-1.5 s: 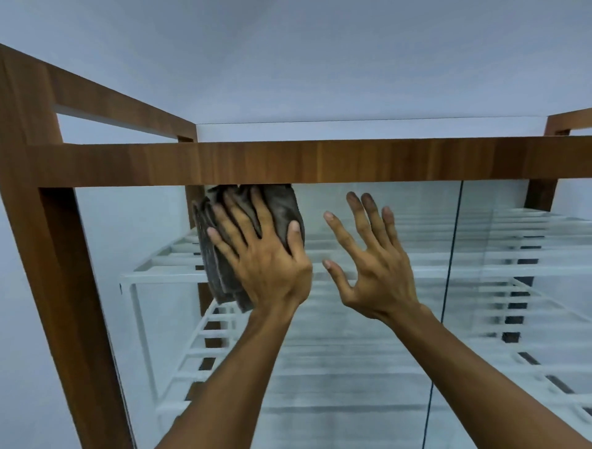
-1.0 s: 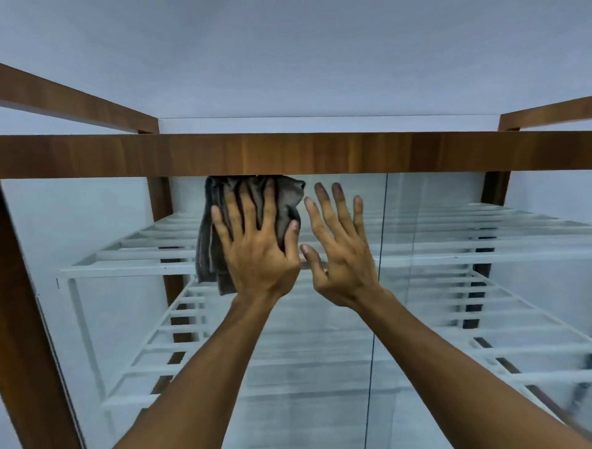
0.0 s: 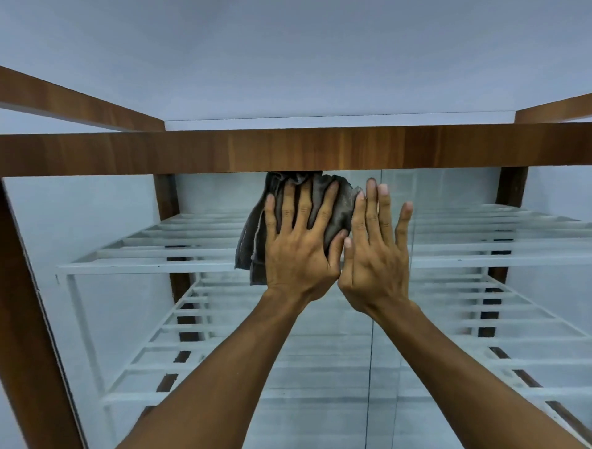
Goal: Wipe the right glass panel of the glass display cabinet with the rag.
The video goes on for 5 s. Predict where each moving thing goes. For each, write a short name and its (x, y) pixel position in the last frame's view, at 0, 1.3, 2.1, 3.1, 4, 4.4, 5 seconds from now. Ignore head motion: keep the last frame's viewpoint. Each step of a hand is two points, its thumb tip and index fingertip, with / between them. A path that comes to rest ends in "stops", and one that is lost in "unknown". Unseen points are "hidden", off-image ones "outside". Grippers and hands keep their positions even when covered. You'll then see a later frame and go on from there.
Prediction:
dark gray rag: (298, 224) (56, 269) (195, 268) (299, 275) (171, 292) (77, 300) (66, 313)
left hand: (340, 224)/(326, 180) (101, 253)/(56, 222) (240, 270)/(216, 230) (338, 275)/(319, 236) (214, 291)/(195, 253) (127, 295)/(94, 258) (102, 309)/(62, 270)
right hand: (350, 231)/(370, 187) (158, 270)/(156, 224) (263, 279)/(273, 238) (366, 291)/(385, 252) (248, 301)/(249, 261) (160, 302)/(159, 259) (148, 326)/(150, 280)

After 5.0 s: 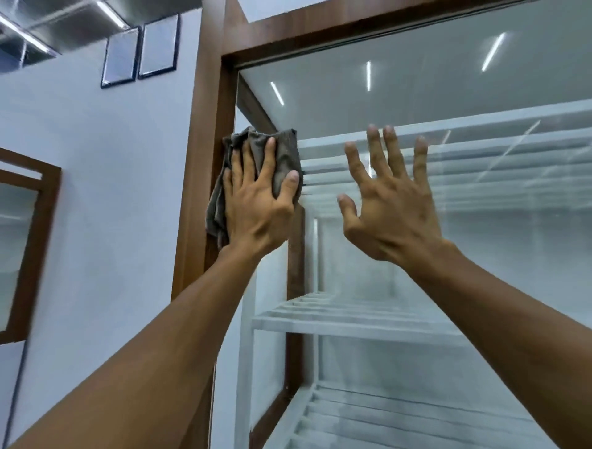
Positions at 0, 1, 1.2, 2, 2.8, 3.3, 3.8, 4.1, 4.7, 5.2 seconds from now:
dark gray rag: (255, 183) (283, 208) (304, 207) (434, 209) outside outside (502, 250) (400, 258) (259, 289) (310, 310)
left hand: (294, 174)/(267, 136) (324, 206)/(308, 155) (346, 210)/(335, 158) (497, 197)/(468, 146) outside outside (577, 270)/(574, 199) (456, 274)/(454, 211) (294, 292)/(285, 238) (354, 313)/(345, 257)
right hand: (340, 194)/(352, 139) (390, 234)/(398, 173) (396, 232)/(406, 173) (575, 242)/(578, 175) outside outside outside (474, 280)/(492, 216) (370, 303)/(375, 242) (367, 315)/(369, 252)

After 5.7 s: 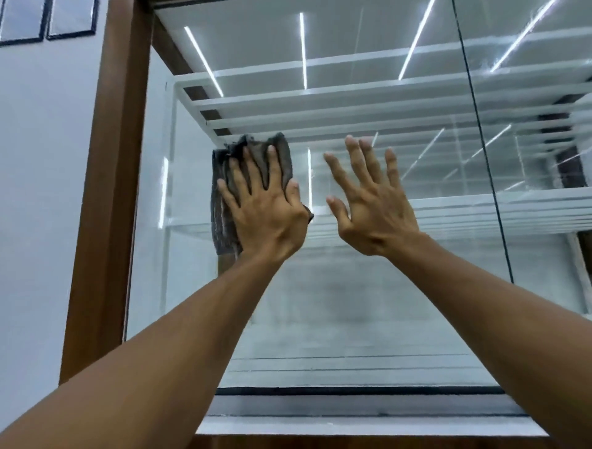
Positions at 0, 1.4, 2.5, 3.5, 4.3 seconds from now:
dark gray rag: (257, 193) (377, 190) (188, 227) (230, 283) (320, 267)
left hand: (290, 181)/(270, 145) (416, 202)/(418, 154) (221, 230)/(214, 189) (269, 276)/(248, 234) (355, 258)/(339, 218)
right hand: (331, 196)/(331, 151) (425, 198)/(429, 153) (252, 244)/(260, 194) (298, 282)/(293, 233) (417, 283)/(415, 231)

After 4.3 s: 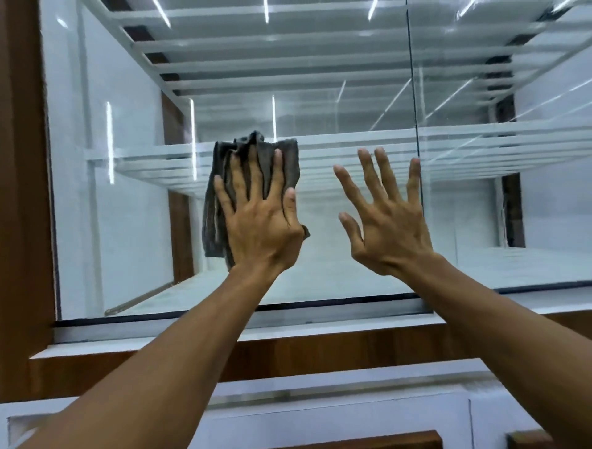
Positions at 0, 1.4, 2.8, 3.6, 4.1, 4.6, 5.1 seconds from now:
dark gray rag: (253, 198) (311, 223) (157, 258) hidden hidden (350, 267) (359, 116)
left hand: (287, 189)/(272, 150) (345, 231)/(345, 186) (181, 284)/(198, 236) unknown
right hand: (344, 211)/(345, 163) (358, 233)/(371, 182) (251, 263)/(247, 212) (327, 242)/(327, 196) (380, 242)/(392, 192) (408, 232)/(428, 181) (439, 107)/(445, 58)

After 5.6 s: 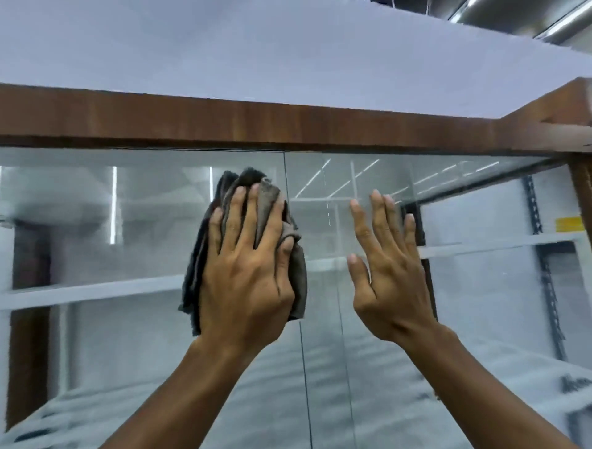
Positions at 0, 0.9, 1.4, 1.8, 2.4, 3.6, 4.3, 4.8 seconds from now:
dark gray rag: (246, 248) (365, 214) (384, 213) (441, 207) (511, 205) (565, 201) (469, 207) (393, 210)
left hand: (282, 235)/(272, 190) (396, 202)/(369, 164) (408, 189)/(367, 166) (460, 185)/(419, 164) (529, 187)/(494, 163) outside/(577, 173) (494, 209)/(477, 173) (422, 212)/(403, 171)
right hand: (353, 253)/(359, 199) (416, 213)/(422, 170) (453, 215)/(454, 173) (505, 204)/(507, 169) (548, 203)/(540, 170) outside (504, 205)/(504, 166) (435, 217)/(434, 172)

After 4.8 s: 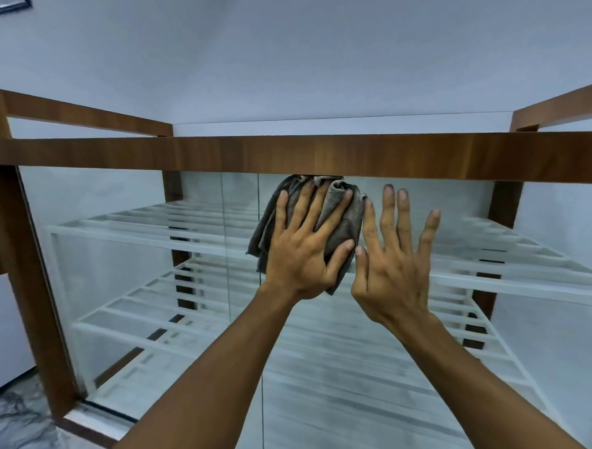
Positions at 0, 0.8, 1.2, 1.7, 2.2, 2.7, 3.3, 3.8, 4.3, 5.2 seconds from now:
dark gray rag: (308, 230) (250, 231) (267, 234) (272, 250) (322, 263) (426, 280) outside (591, 297) (520, 286) (357, 281)
left hand: (348, 233)/(339, 188) (288, 223)/(257, 186) (307, 236)/(288, 194) (312, 253)/(295, 209) (364, 248)/(331, 210) (469, 277)/(450, 229) outside outside (573, 311)/(589, 257) (408, 297)/(403, 253)
right hand: (361, 241)/(377, 193) (325, 237)/(334, 189) (323, 238)/(333, 191) (322, 242)/(333, 193) (443, 283)/(464, 239) (508, 287)/(526, 241) outside outside outside (427, 298)/(453, 259)

